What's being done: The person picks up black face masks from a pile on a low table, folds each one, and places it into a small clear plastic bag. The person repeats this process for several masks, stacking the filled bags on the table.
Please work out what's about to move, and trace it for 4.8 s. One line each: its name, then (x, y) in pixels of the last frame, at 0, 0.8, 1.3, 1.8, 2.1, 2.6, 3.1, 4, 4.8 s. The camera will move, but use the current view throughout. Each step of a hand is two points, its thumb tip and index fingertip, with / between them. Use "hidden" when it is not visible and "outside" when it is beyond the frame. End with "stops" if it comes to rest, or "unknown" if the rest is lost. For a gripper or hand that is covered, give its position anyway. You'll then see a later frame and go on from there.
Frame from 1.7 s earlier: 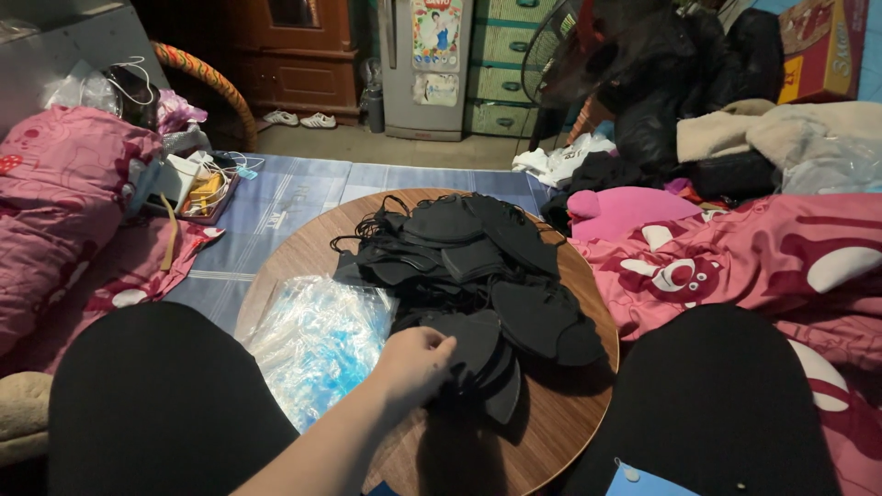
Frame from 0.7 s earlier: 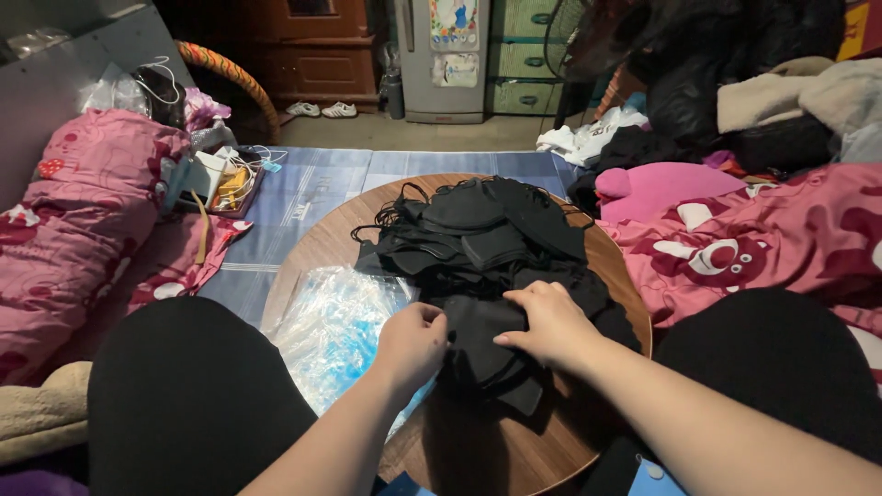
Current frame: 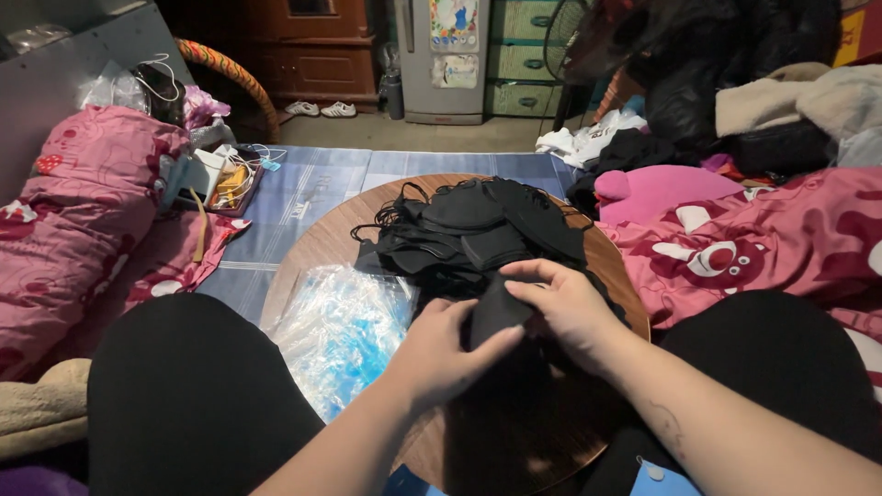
black face mask: (496, 317) (432, 276) (431, 276) (435, 278) (438, 278) (432, 276) (441, 271) (478, 291) (479, 290)
black face mask: (552, 299) (543, 301) (539, 304) (540, 308) (542, 309) (553, 311) (504, 298) stops
left hand: (517, 336)/(475, 311) (443, 290)/(452, 308) (440, 290)/(447, 301) (449, 301)/(450, 315) (453, 302)/(452, 320) (438, 287)/(446, 310) (462, 278)/(470, 311) (497, 294)/(495, 318) (498, 307)/(490, 324)
right hand: (506, 287)/(505, 269) (539, 323)/(562, 287) (536, 339)/(552, 291) (543, 357)/(547, 297) (547, 357)/(549, 301) (563, 275)/(562, 267) (517, 282)/(522, 271) (515, 269)/(512, 253) (509, 278)/(512, 260)

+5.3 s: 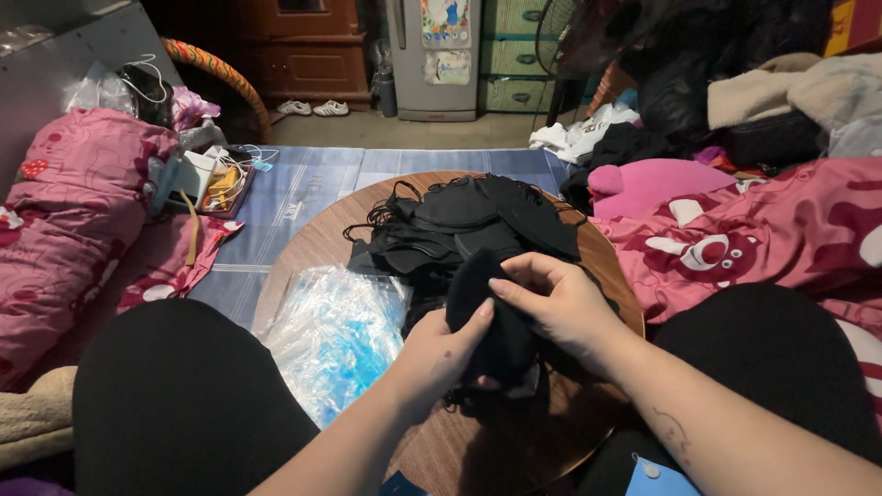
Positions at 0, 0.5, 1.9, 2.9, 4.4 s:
black face mask: (481, 303) (486, 305) (404, 269) (455, 287) (474, 300)
black face mask: hidden hidden (475, 346) (500, 297) (494, 308)
left hand: (486, 305)/(498, 331) (475, 352)/(492, 361) (393, 259)/(413, 283) (461, 318)/(463, 324) (478, 295)/(490, 328)
right hand: (501, 290)/(496, 281) (476, 315)/(467, 268) (504, 378)/(495, 337) (521, 260)/(527, 250) (505, 286)/(495, 269)

